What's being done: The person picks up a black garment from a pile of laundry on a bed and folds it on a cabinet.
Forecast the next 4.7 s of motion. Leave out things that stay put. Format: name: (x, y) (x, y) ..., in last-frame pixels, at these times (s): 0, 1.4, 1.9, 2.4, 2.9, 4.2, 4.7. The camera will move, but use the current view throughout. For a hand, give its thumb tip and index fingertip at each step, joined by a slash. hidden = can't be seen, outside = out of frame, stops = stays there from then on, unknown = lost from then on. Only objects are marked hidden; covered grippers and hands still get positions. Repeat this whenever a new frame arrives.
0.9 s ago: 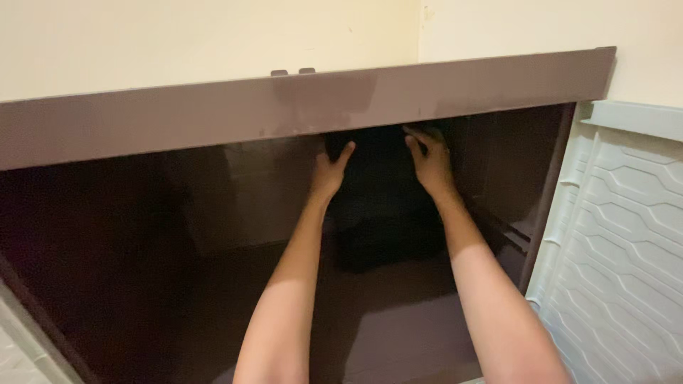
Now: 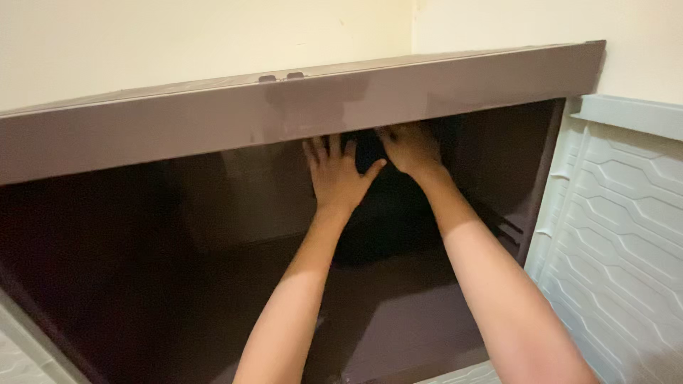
folded black garment: (386, 183) (382, 184) (380, 183) (360, 180) (364, 184) (375, 189) (384, 189)
left hand: (382, 162)/(349, 134) (380, 167)/(359, 133) (373, 172)/(353, 132) (343, 182)/(317, 154) (364, 212)/(328, 184) (358, 194)/(351, 133) (360, 195)/(362, 155)
right hand: (384, 123)/(392, 116) (379, 141)/(380, 129) (385, 152)/(393, 126) (372, 192)/(377, 143) (374, 183)/(373, 137) (382, 184)/(388, 132) (375, 149)/(382, 140)

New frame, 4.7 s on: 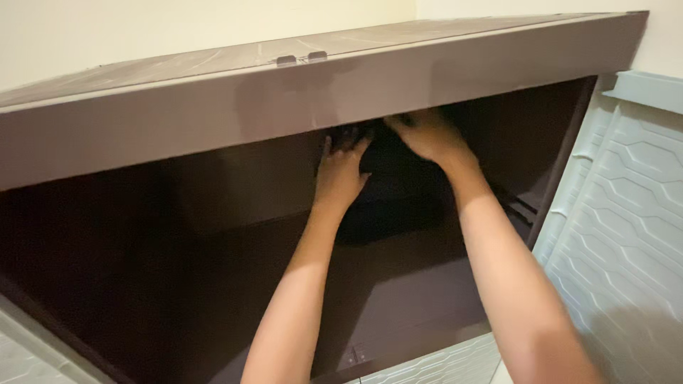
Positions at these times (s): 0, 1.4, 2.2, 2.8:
folded black garment: (393, 171) (386, 168) (384, 154) (377, 158)
left hand: (368, 176)/(369, 135) (379, 141)/(370, 139) (358, 150)/(344, 119) (335, 148)/(311, 127)
right hand: (383, 128)/(390, 118) (388, 138)/(386, 127) (388, 114)/(387, 107) (391, 125)/(396, 108)

